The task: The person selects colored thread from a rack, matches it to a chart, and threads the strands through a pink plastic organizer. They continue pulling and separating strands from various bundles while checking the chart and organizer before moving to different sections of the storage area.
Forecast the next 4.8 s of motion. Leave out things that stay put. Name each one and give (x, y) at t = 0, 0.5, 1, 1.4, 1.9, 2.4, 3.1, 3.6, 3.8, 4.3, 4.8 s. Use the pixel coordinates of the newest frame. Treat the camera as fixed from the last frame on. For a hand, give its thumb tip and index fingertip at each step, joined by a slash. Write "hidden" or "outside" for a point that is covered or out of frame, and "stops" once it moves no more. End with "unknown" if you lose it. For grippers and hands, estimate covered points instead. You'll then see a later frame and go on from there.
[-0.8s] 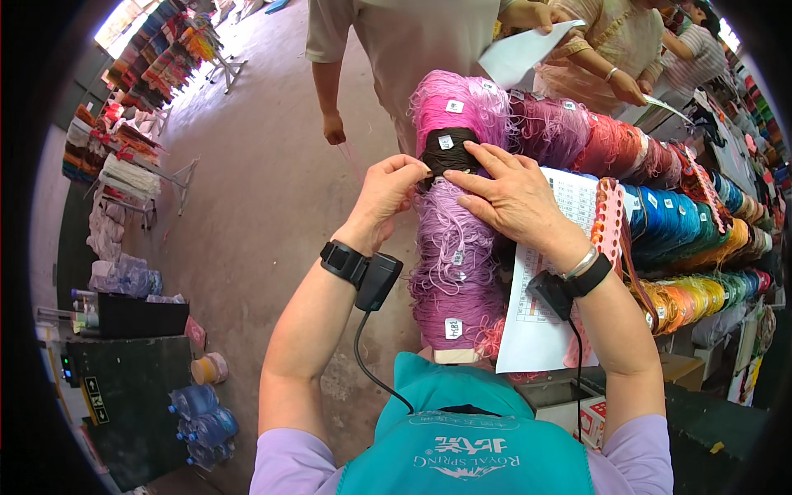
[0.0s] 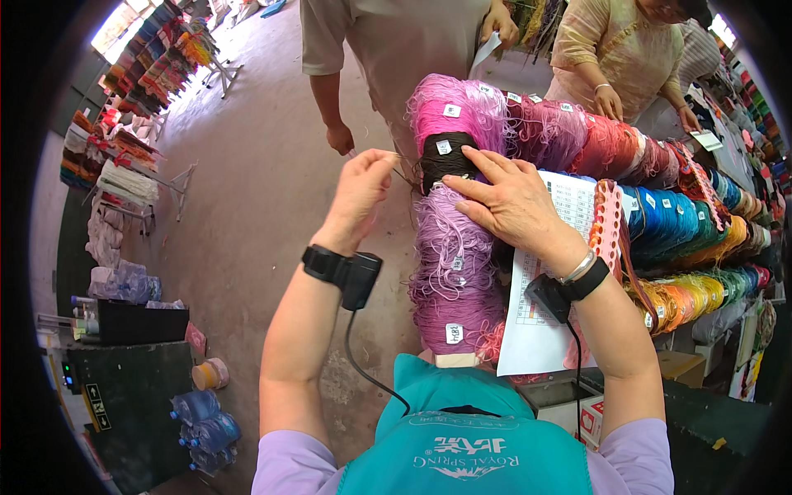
pink plastic thread organizer with threads: (606, 235) (606, 235) (606, 235) (606, 235) (606, 235) (583, 279) (582, 280) (585, 284) (579, 285) (580, 277) (580, 272)
dark brown thread strand: (406, 181) (231, 297) (284, 310) (380, 328) (604, 337) (581, 250) (569, 256) (584, 251) (578, 255) (552, 258) (486, 254)
left hand: (396, 160)/(397, 162) (174, 371)/(176, 375) (385, 398)/(383, 389) (579, 428)/(589, 415) (595, 330)/(591, 309) (572, 271)/(564, 263) (561, 257)/(559, 258) (580, 259)/(578, 271) (573, 264)/(568, 260) (540, 264)/(526, 267) (233, 292)/(252, 307)
right hand: (463, 206)/(452, 180) (462, 208)/(451, 182) (621, 253)/(632, 232) (590, 421)/(587, 358) (600, 353)/(608, 320) (592, 253)/(590, 253) (579, 262)/(578, 259) (584, 247)/(577, 252) (589, 248)/(575, 244) (563, 275)/(574, 233) (563, 276)/(573, 236)

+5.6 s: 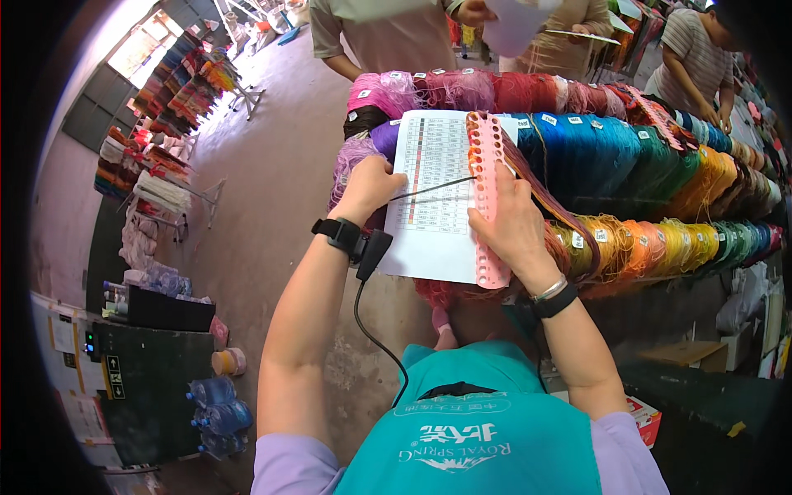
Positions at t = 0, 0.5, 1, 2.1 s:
white printed color chart: (442, 198) (451, 188) (463, 203) (449, 208)
pink plastic thread organizer with threads: (490, 200) (673, 349) (710, 370) (521, 260)
dark brown thread strand: (427, 189) (446, 249) (596, 284) hidden
left hand: (394, 177)/(386, 173) (398, 184)/(398, 181) (403, 195)/(404, 191) (419, 231)/(412, 202)
right hand: (476, 214)/(504, 165) (683, 342)/(709, 303) (716, 383)/(743, 346) (517, 292)/(530, 251)

